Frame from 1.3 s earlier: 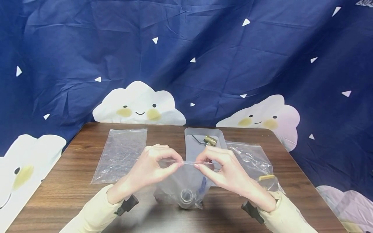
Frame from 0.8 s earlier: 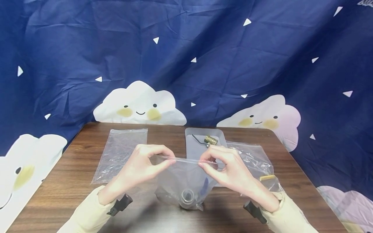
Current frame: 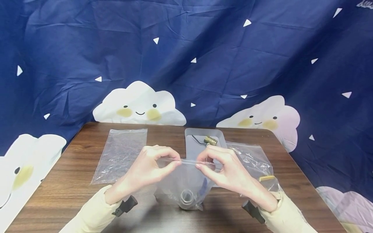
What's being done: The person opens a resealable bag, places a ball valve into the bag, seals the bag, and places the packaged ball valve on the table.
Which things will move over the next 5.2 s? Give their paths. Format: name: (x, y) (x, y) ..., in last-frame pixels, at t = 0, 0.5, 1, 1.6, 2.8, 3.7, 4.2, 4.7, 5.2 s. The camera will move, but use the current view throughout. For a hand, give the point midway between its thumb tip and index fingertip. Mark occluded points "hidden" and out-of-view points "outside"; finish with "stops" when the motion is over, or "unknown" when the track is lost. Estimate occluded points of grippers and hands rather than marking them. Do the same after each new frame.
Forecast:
left hand: (184, 163) (188, 165) (185, 164) (184, 163) (188, 166) (193, 169) (186, 167) (182, 166) (168, 163)
right hand: (201, 166) (201, 165) (216, 168) (218, 169) (208, 169) (200, 170) (203, 168) (206, 166) (216, 164)

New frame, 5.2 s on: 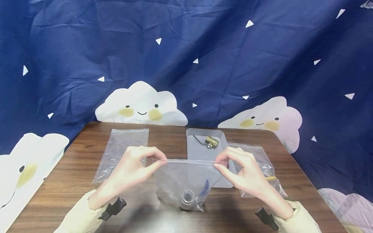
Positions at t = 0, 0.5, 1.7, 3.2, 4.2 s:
clear resealable bag with silver, blue-handled ball valve: (186, 184) (186, 183) (186, 184) (176, 187) (162, 186)
left hand: (170, 162) (165, 159) (167, 160) (159, 157) (148, 145)
right hand: (218, 165) (225, 166) (225, 165) (201, 194) (184, 192)

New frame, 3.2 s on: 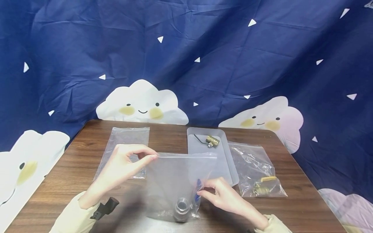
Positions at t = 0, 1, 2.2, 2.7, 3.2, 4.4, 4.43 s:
clear resealable bag with silver, blue-handled ball valve: (177, 186) (163, 185) (158, 181) (155, 184) (155, 182) (165, 167) (165, 167)
left hand: (161, 156) (149, 144) (148, 141) (148, 143) (149, 143) (157, 137) (157, 137)
right hand: (201, 194) (185, 191) (180, 196) (181, 197) (186, 200) (190, 190) (190, 190)

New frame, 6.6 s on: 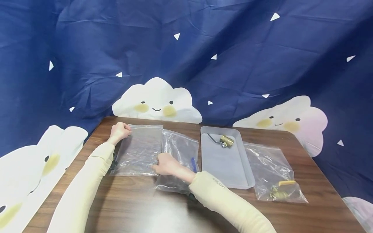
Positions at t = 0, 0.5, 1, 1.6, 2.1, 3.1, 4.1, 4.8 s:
empty clear resealable bag: (140, 150) (140, 150) (141, 152) (138, 150) (134, 149) (144, 156) (176, 176) (194, 186)
left hand: (135, 132) (130, 133) (131, 132) (133, 133) (131, 128) (140, 128) (166, 139) (182, 150)
right hand: (160, 168) (163, 165) (162, 165) (162, 165) (156, 163) (168, 172) (205, 199) (223, 203)

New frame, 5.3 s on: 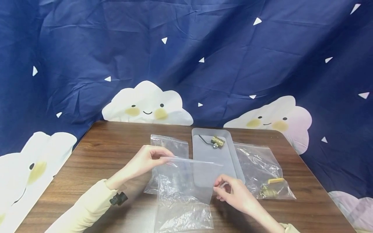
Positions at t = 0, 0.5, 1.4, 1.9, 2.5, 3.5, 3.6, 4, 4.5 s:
empty clear resealable bag: (186, 195) (188, 198) (187, 200) (187, 200) (188, 201) (188, 202) (187, 202) (185, 204) (181, 204)
left hand: (177, 159) (178, 162) (183, 164) (189, 163) (188, 164) (199, 167) (198, 167) (197, 168) (203, 171)
right hand: (218, 188) (219, 177) (215, 168) (213, 166) (208, 172) (207, 168) (207, 169) stops

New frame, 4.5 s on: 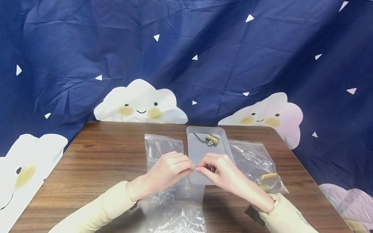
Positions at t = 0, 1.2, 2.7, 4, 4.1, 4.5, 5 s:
empty clear resealable bag: (176, 203) (173, 200) (183, 199) (190, 195) (190, 196) (189, 196) (187, 198)
left hand: (198, 169) (192, 165) (191, 165) (185, 161) (184, 161) (184, 167) (182, 164)
right hand: (202, 169) (204, 164) (200, 162) (202, 159) (202, 159) (204, 157) (209, 163)

